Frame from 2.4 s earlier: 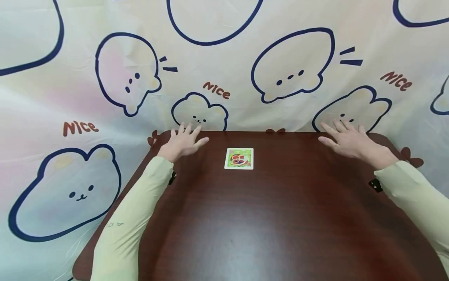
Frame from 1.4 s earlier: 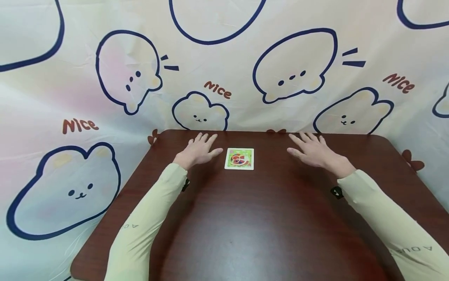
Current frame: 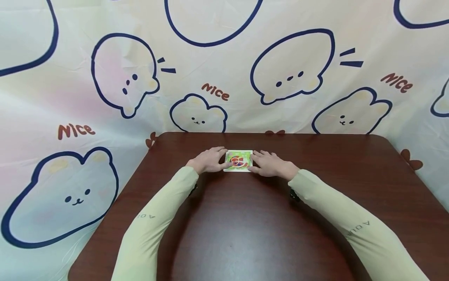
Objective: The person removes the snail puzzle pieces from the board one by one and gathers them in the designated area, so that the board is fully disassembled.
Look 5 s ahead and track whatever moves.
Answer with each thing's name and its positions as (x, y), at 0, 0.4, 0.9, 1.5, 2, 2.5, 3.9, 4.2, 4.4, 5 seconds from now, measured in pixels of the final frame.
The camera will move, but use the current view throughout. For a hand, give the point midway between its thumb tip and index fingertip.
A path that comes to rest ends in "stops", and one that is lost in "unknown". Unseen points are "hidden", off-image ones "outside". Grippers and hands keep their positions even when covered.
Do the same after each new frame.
white snail puzzle board: (239, 161) (239, 161) (239, 162) (245, 167) (251, 171) (262, 177) hidden (266, 179) stops
green and tan corner puzzle piece: (232, 155) (232, 155) (232, 155) (232, 155) (232, 155) (232, 155) (232, 155) (232, 155) (232, 155) (258, 172)
left hand: (225, 157) (226, 162) (227, 163) (231, 166) (238, 171) (246, 177) unknown
right hand: (245, 162) (243, 164) (249, 169) (254, 173) (261, 178) (272, 185) (257, 167) (255, 169) stops

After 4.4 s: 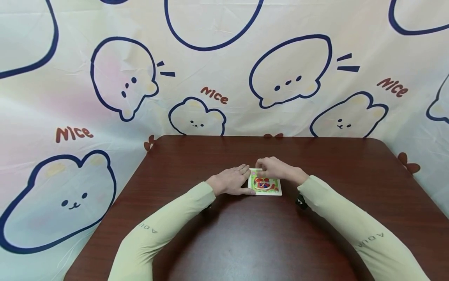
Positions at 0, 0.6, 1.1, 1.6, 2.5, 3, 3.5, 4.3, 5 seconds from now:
green and tan corner puzzle piece: (257, 174) (257, 174) (257, 174) (257, 174) (257, 174) (257, 172) (260, 165) (281, 166) (294, 174)
right hand: (252, 173) (252, 174) (252, 174) (252, 174) (251, 172) (251, 171) (256, 166) (276, 165) (289, 172)

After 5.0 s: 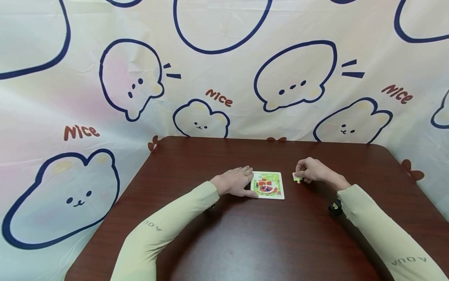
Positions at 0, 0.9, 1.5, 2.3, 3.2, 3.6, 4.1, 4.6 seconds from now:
right hand: (292, 175) (292, 172) (274, 169) (263, 177) stops

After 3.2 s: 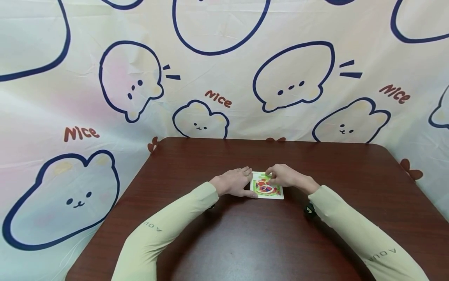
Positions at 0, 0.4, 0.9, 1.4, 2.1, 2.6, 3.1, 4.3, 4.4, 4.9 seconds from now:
green edge puzzle piece: (267, 176) (266, 176) (267, 176) (266, 176) (266, 175) (267, 176) (270, 171) (298, 172) (302, 172) (312, 178)
right hand: (261, 180) (262, 179) (262, 178) (261, 177) (262, 176) (263, 177) (267, 173) (296, 172) (299, 172) (309, 177)

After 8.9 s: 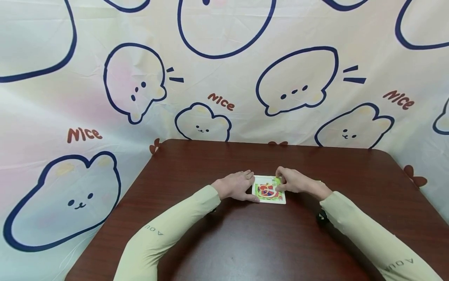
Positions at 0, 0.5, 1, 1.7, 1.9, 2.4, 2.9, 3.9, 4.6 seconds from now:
green corner puzzle piece: (278, 181) (278, 181) (277, 179) (280, 177) (285, 176) (303, 175) (319, 177) (333, 186) (333, 186)
right hand: (271, 184) (270, 184) (269, 182) (274, 178) (280, 177) (297, 175) (315, 177) (327, 184) (317, 179)

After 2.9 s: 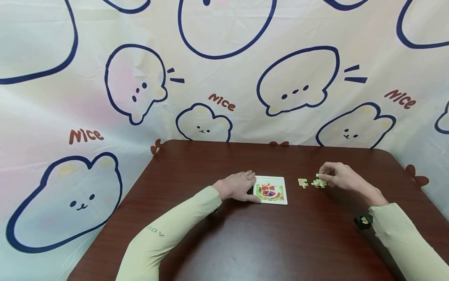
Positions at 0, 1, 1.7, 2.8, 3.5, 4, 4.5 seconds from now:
green corner puzzle piece: (321, 177) (334, 185) stops
right hand: (316, 177) (328, 184) (319, 179) (277, 179) (262, 185) (258, 190) (258, 189)

